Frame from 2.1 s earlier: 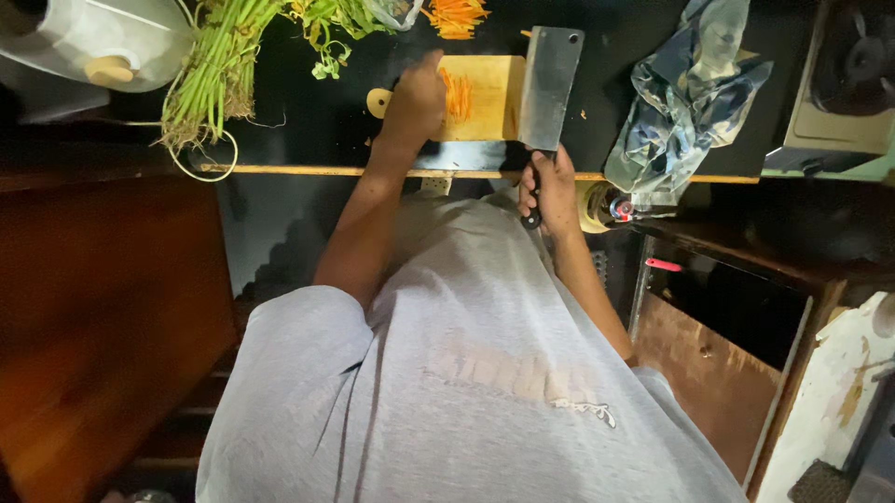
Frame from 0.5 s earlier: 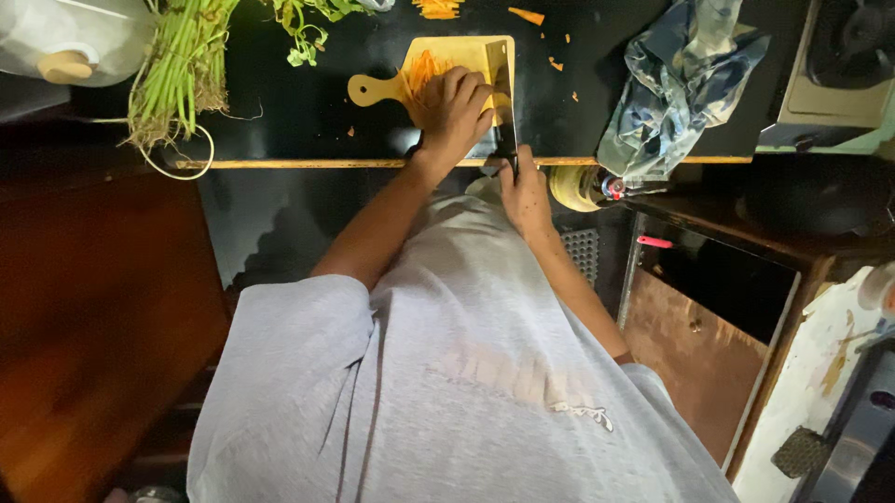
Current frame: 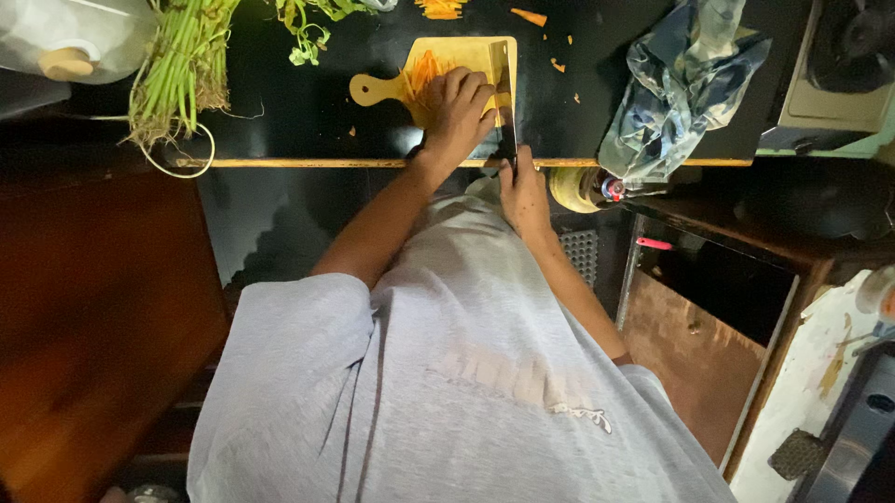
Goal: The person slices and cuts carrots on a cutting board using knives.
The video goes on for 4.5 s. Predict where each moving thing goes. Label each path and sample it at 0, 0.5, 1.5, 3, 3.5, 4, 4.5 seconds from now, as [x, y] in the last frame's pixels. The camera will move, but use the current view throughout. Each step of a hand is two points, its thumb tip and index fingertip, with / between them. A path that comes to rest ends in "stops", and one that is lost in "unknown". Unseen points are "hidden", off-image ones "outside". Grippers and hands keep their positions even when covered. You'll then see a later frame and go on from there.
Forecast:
steel cleaver with black handle: [506, 101] [502, 102] [517, 91] [582, 78] [586, 74] [542, 72] [521, 82]
left hand: [495, 114]/[490, 89] [495, 115]/[491, 90] [490, 74]/[491, 66] outside [441, 8]/outside [407, 104]/[399, 83] [421, 96]/[417, 76]
right hand: [505, 163]/[511, 158] [502, 165]/[512, 153] [514, 152]/[508, 150] [560, 136]/[560, 138] [563, 133]/[562, 134] [535, 134]/[532, 131] [516, 137]/[517, 135]

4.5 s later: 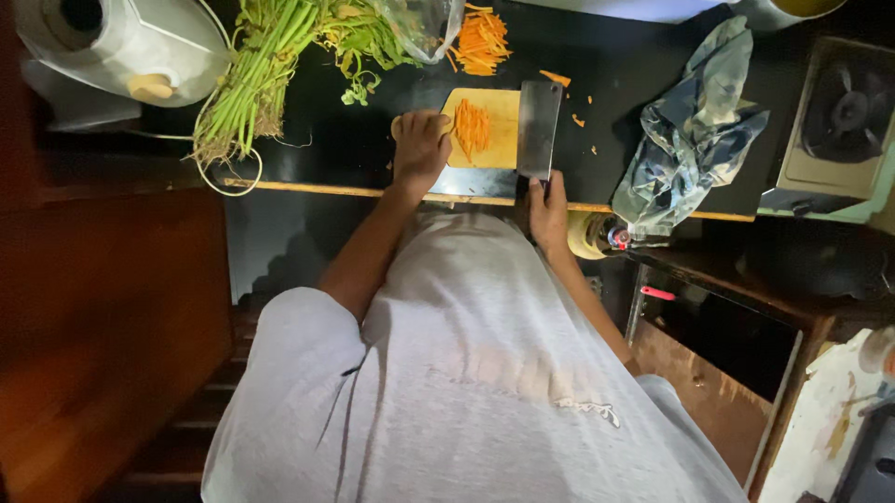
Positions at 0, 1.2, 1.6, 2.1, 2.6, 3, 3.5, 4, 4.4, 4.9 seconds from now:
steel cleaver with black handle: [538, 133] [546, 147] [544, 145] [546, 144] [546, 143] [539, 139] [495, 159] [482, 156] [486, 157] [485, 136]
small batch of julienned carrot: [471, 127] [471, 127] [471, 127] [471, 124] [471, 125] [471, 125] [474, 121] [482, 119] [482, 117] [484, 108]
left hand: [449, 139]/[447, 121] [453, 123]/[454, 103] [446, 132]/[438, 107] [481, 138]/[463, 86] [467, 146]/[474, 96] [469, 162]/[449, 106] [456, 148]/[449, 94] [428, 135]/[427, 114] stops
right hand: [533, 180]/[533, 179] [540, 195]/[539, 192] [539, 196]/[543, 188] [541, 195]/[545, 187] [544, 194]/[548, 187] [541, 189]/[544, 181] [530, 205]/[533, 190] [526, 182]/[520, 163] [531, 184]/[525, 167] [529, 163]/[525, 143]

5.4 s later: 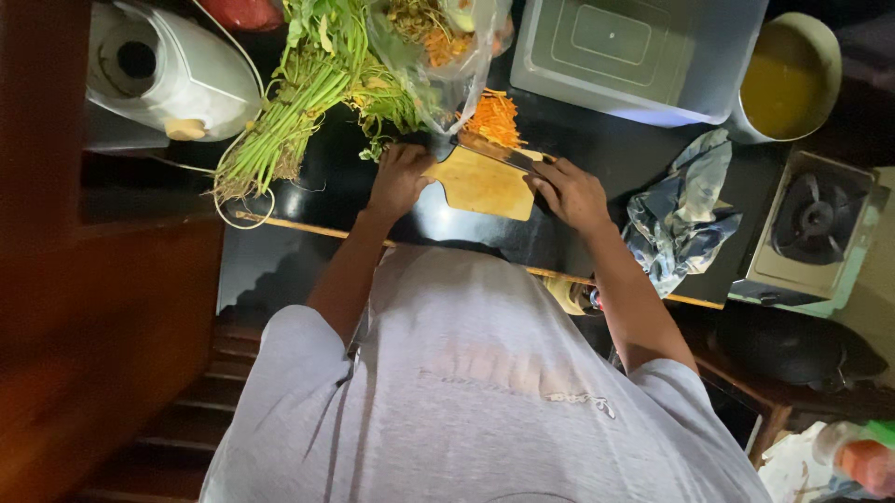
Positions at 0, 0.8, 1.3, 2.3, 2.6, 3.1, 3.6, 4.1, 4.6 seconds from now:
steel cleaver with black handle: [498, 152] [502, 157] [524, 145] [629, 247] [580, 220] [562, 226] [452, 185] [451, 217] [416, 192]
small wooden cutting board: [484, 182] [478, 203] [481, 204] [507, 203] [507, 203] [470, 219] [337, 174] [295, 178] [285, 177]
left hand: [433, 184]/[432, 159] [425, 207]/[426, 185] [427, 207]/[427, 186] [584, 163]/[591, 157] [524, 183]/[535, 167] [413, 229]/[420, 205] [306, 239]/[283, 221] [280, 254]/[253, 243] [276, 253]/[249, 246]
right hand: [536, 182]/[535, 166] [548, 181]/[549, 164] [560, 170]/[563, 155] [602, 286]/[601, 283] [570, 266]/[575, 258] [557, 273]/[559, 273] [487, 221]/[490, 212] [491, 246]/[490, 234] [457, 217]/[458, 207]

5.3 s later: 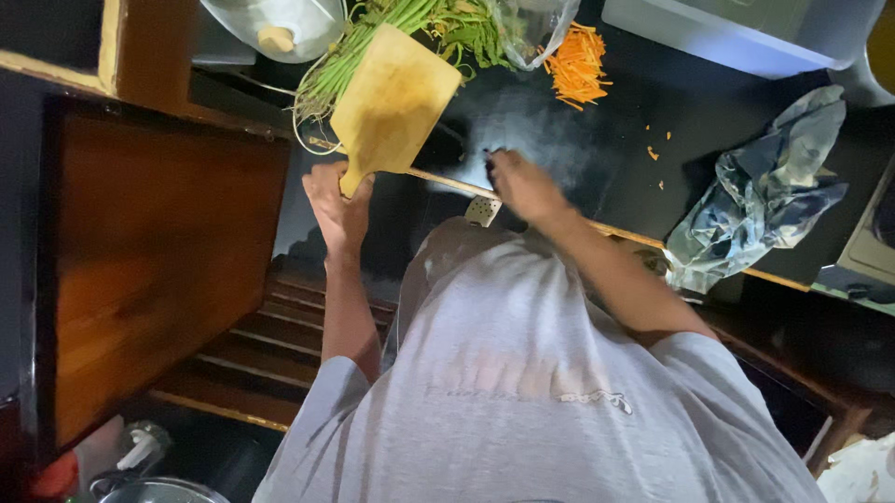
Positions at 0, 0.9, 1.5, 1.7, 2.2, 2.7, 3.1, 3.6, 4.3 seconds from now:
steel cleaver with black handle: [459, 140] [578, 181] [626, 181] [644, 182] [628, 187] [594, 202] [581, 199] [600, 175] [620, 199]
small wooden cutting board: [393, 102] [443, 105] [450, 123] [463, 135] [497, 146] [535, 168] [542, 176] [572, 185] [619, 194]
left hand: [368, 182]/[349, 170] [402, 176]/[385, 162] [409, 183]/[397, 174] [418, 189]/[405, 176] [444, 184]/[433, 167] [485, 192]/[484, 169] [497, 194]/[494, 171] [521, 202]/[519, 189] [587, 223]/[583, 209]
right hand: [495, 173]/[494, 162] [575, 232]/[585, 231] [612, 229]/[623, 226] [635, 231]/[649, 228] [623, 236]/[635, 233] [595, 248]/[605, 247] [585, 244]/[597, 240] [619, 221]/[625, 211] [652, 239]/[648, 221]

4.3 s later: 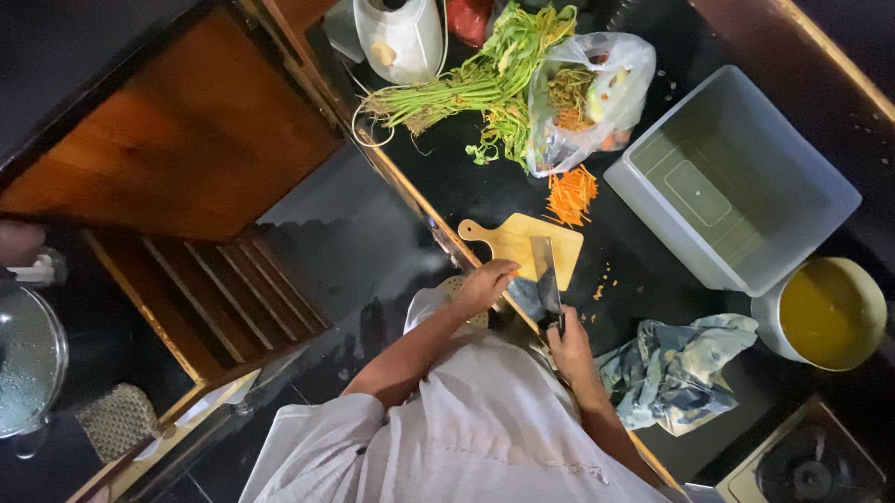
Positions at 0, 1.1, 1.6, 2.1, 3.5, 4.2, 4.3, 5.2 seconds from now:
steel cleaver with black handle: [547, 278] [564, 284] [558, 281] [536, 273] [619, 304] [709, 392] [716, 388] [741, 338]
tapered carrot piece: hidden hidden hidden hidden [599, 268] [637, 327] [638, 320] [663, 283]
left hand: [512, 277]/[516, 266] [539, 273]/[539, 265] [534, 272]/[538, 267] [517, 262]/[526, 257] [595, 262]/[608, 275] [632, 329]/[648, 328] [634, 315]/[651, 318] [662, 288]/[675, 287]
right hand: [552, 322]/[558, 308] [571, 330]/[581, 315] [564, 335]/[575, 291] [522, 322]/[546, 286] [555, 327]/[562, 329] [612, 388]/[647, 384] [618, 381]/[655, 387] [630, 351]/[668, 342]

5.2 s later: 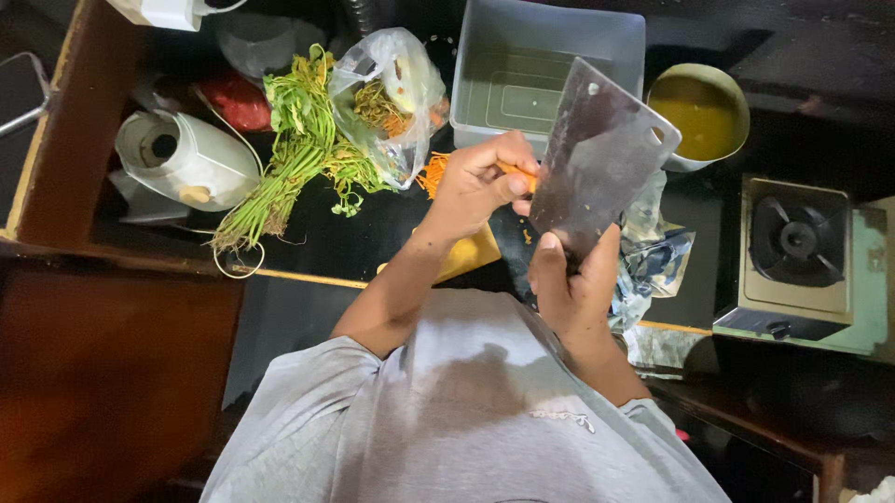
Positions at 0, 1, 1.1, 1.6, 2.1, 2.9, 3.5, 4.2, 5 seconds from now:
steel cleaver with black handle: [597, 158] [584, 150] [584, 145] [594, 155] [576, 191] [578, 192] [568, 145] [490, 238] [490, 241]
tapered carrot piece: [522, 176] [513, 175] [512, 174] [512, 171] [511, 168] [506, 172] [495, 176] [480, 259] [477, 262]
left hand: [522, 179]/[534, 172] [524, 182]/[525, 178] [518, 179]/[522, 175] [507, 170]/[518, 138] [490, 171]/[523, 155] [503, 179]/[538, 179] [487, 182]/[512, 164] [480, 263]/[477, 259] [472, 269]/[480, 260]
right hand: [551, 240]/[564, 209] [550, 234]/[558, 202] [545, 232]/[557, 196] [543, 231]/[552, 205] [530, 228]/[523, 252] [529, 226]/[515, 233] [532, 210]/[534, 194] [496, 260]/[497, 266] [490, 263]/[510, 239]

